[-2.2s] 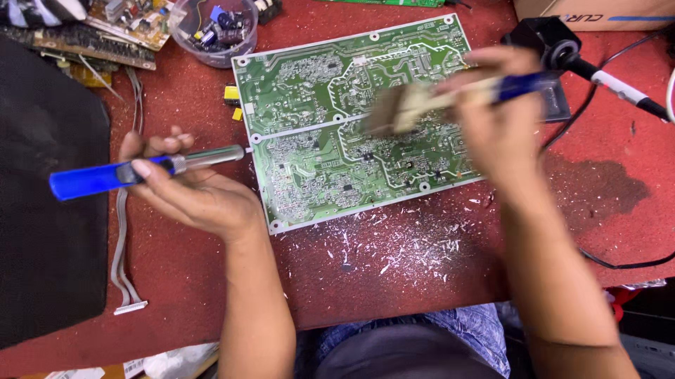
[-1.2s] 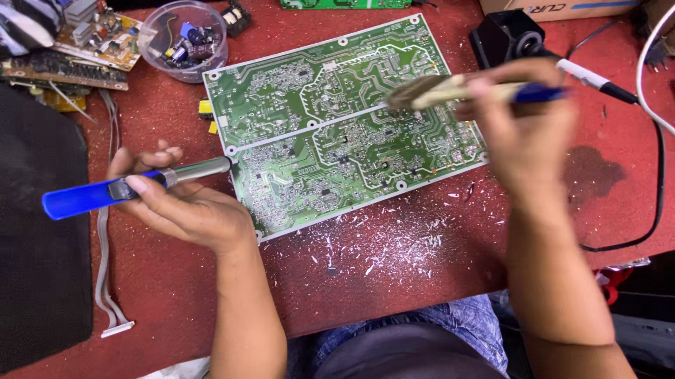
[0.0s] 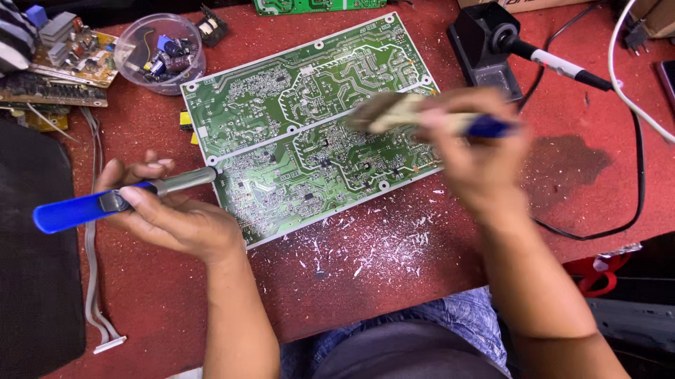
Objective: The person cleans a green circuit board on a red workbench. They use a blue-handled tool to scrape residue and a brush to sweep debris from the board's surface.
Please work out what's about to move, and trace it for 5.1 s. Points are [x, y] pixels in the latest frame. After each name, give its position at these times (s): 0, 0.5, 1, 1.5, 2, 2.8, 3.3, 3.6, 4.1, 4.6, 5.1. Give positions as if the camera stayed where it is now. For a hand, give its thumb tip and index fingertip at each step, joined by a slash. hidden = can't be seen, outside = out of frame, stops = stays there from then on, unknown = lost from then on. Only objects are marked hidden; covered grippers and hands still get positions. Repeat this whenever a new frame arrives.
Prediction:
paintbrush with cream and blue handle: [432, 119] [482, 176] [426, 230] [369, 224] [276, 210] [354, 246] [258, 138] [278, 66] [246, 74] [269, 111] [287, 94]
blue and silver desoldering pump: [127, 198] [130, 196] [128, 195] [107, 203] [93, 218] [91, 219] [97, 215] [99, 213] [105, 210] [109, 208] [115, 205]
left hand: [126, 196]/[114, 170] [131, 195]/[120, 168] [132, 194]/[117, 169] [105, 204]/[92, 176] [76, 227]/[55, 191] [73, 231]/[45, 199] [89, 218]/[57, 189] [91, 214]/[62, 186] [96, 212]/[69, 182] [102, 210]/[75, 180] [108, 205]/[83, 176]
right hand: [421, 115]/[435, 114] [489, 152]/[498, 167] [424, 234]/[427, 234] [366, 232]/[367, 218] [272, 235]/[280, 217] [353, 246]/[358, 250] [265, 133]/[262, 128] [286, 55]/[288, 52] [252, 71]/[253, 68] [276, 106]/[272, 106] [298, 90]/[293, 87]

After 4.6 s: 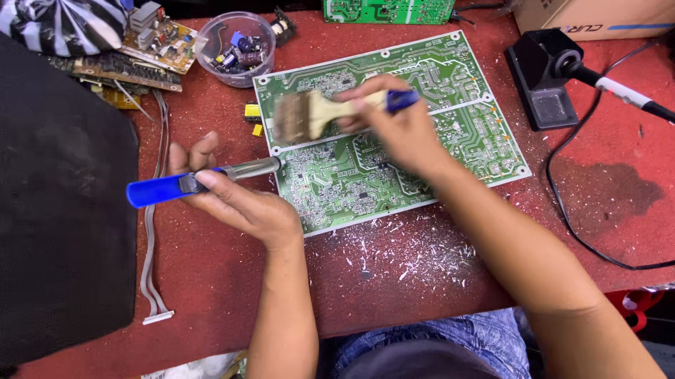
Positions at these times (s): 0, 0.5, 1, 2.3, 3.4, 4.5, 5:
paintbrush with cream and blue handle: [345, 108] [362, 94] [355, 63] [461, 78] [544, 92] [433, 59] [413, 50]
blue and silver desoldering pump: [205, 180] [210, 177] [212, 176] [222, 174] [227, 171] [250, 175] [255, 174]
left hand: [204, 179]/[177, 151] [209, 176]/[184, 148] [212, 174]/[187, 146] [225, 172]/[198, 144] [237, 160]/[207, 139] [264, 168]/[222, 148] [273, 164]/[228, 142]
right hand: [354, 104]/[348, 103] [372, 92]/[369, 88] [361, 68]/[363, 58] [464, 86]/[462, 81] [551, 92]/[550, 85] [440, 62]/[441, 53] [418, 58]/[418, 46]

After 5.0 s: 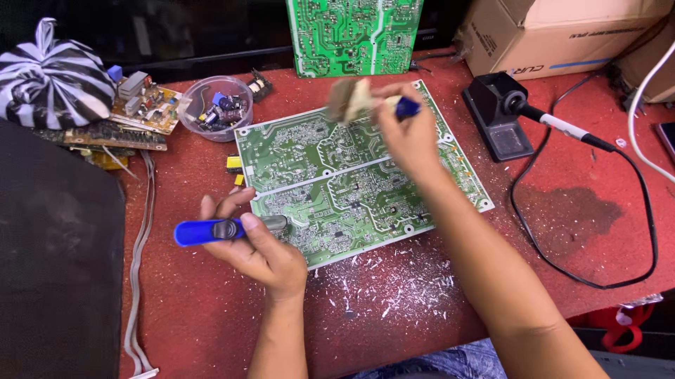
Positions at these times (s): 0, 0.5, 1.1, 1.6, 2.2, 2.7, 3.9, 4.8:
paintbrush with cream and blue handle: [373, 103] [466, 79] [482, 105] [484, 126] [490, 138] [443, 154] [381, 156] [370, 155]
blue and silver desoldering pump: [231, 228] [243, 226] [249, 224] [249, 223] [249, 223] [247, 223] [228, 215] [231, 215]
left hand: [247, 218]/[204, 201] [259, 212]/[229, 195] [266, 210]/[241, 193] [268, 211]/[246, 194] [268, 211]/[247, 194] [264, 209]/[245, 194] [242, 206]/[229, 187] [245, 206]/[235, 189]
right hand: [378, 109]/[377, 100] [467, 87]/[467, 78] [489, 111]/[486, 105] [486, 131]/[487, 129] [489, 148]/[490, 149] [442, 162]/[440, 161] [384, 164]/[385, 156] [375, 172]/[370, 167]

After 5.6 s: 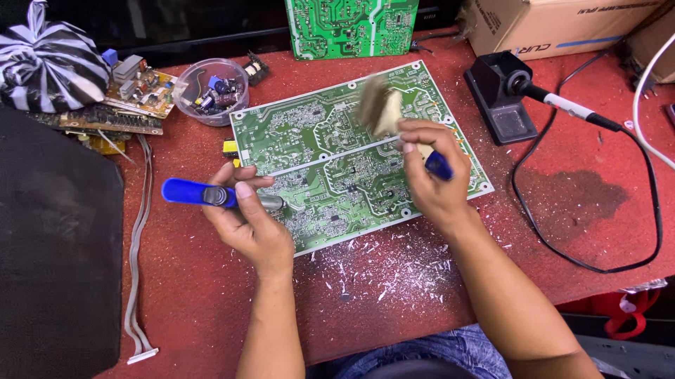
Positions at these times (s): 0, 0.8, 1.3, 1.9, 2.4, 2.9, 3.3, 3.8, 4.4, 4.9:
paintbrush with cream and blue handle: [405, 131] [423, 124] [415, 118] [463, 105] [470, 114] [478, 133] [500, 109] [465, 140] [428, 157] [417, 139]
blue and silver desoldering pump: [224, 197] [216, 198] [214, 198] [216, 197] [215, 198] [216, 198] [214, 199] [214, 197] [208, 196] [207, 195]
left hand: [240, 187]/[229, 171] [229, 187]/[218, 172] [229, 187]/[219, 173] [231, 186]/[221, 171] [230, 187]/[221, 171] [230, 187]/[222, 171] [231, 188]/[221, 173] [229, 187]/[221, 172] [223, 185]/[217, 171] [222, 184]/[216, 170]
right hand: [411, 141]/[406, 136] [429, 128]/[428, 125] [416, 132]/[410, 127] [462, 114]/[455, 111] [481, 112]/[476, 104] [497, 112]/[497, 99] [511, 109]/[506, 100] [487, 116]/[484, 107] [451, 137]/[445, 131] [424, 145]/[418, 141]

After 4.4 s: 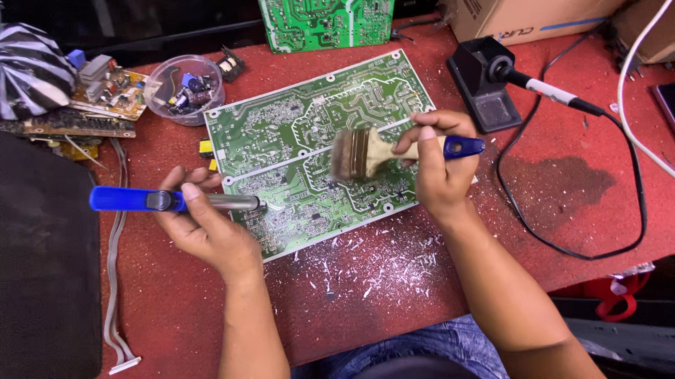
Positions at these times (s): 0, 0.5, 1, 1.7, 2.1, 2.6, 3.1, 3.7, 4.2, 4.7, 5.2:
paintbrush with cream and blue handle: [405, 151] [392, 132] [357, 150] [346, 151] [380, 148] [398, 128] [392, 132] [398, 131] [425, 120] [404, 114] [363, 143]
blue and silver desoldering pump: [175, 201] [174, 200] [176, 200] [173, 196] [175, 194] [185, 188] [201, 177] [230, 154] [227, 160] [222, 161] [214, 161]
left hand: [190, 189]/[184, 174] [189, 188]/[183, 173] [188, 187]/[182, 172] [178, 190]/[162, 167] [180, 188]/[169, 164] [180, 185]/[170, 169] [201, 179]/[178, 164] [236, 154]/[207, 143] [243, 159]/[199, 145] [239, 159]/[192, 143] [232, 160]/[188, 146]
right hand: [427, 129]/[421, 122] [399, 138]/[393, 134] [364, 160]/[359, 152] [348, 171]/[343, 164] [398, 141]/[390, 137] [415, 130]/[408, 125] [406, 130]/[400, 124] [419, 110]/[410, 109] [444, 115]/[440, 113] [422, 128]/[419, 126] [375, 155]/[373, 151]

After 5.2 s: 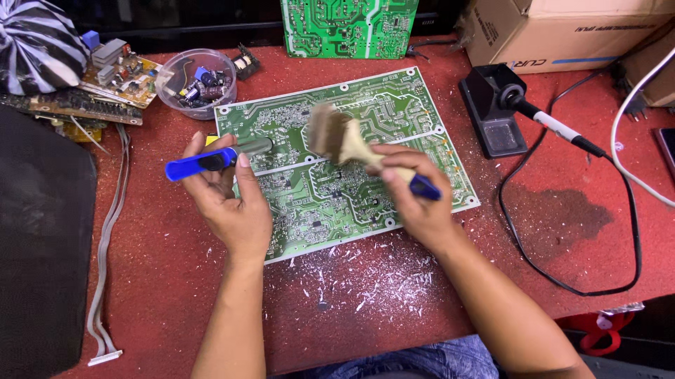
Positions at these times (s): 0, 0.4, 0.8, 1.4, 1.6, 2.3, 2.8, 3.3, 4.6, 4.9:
paintbrush with cream and blue handle: [372, 156] [360, 148] [353, 150] [449, 127] [438, 153] [511, 140] [545, 151] [520, 137] [397, 143] [487, 127]
blue and silver desoldering pump: [221, 159] [223, 158] [227, 159] [256, 165] stops
left hand: [240, 159]/[197, 141] [244, 158]/[210, 143] [248, 159]/[214, 144] [276, 166]/[242, 144] [275, 167]/[240, 144] [274, 167]/[242, 146] [273, 166]/[240, 144] [271, 165]/[239, 146] [276, 169]/[240, 146] [277, 169]/[242, 146]
right hand: [383, 169]/[382, 165] [364, 169]/[360, 162] [363, 165]/[360, 159] [465, 124]/[461, 116] [463, 140]/[457, 130] [547, 130]/[546, 121] [588, 139]/[586, 123] [562, 130]/[558, 116] [411, 168]/[396, 161] [481, 151]/[481, 139]

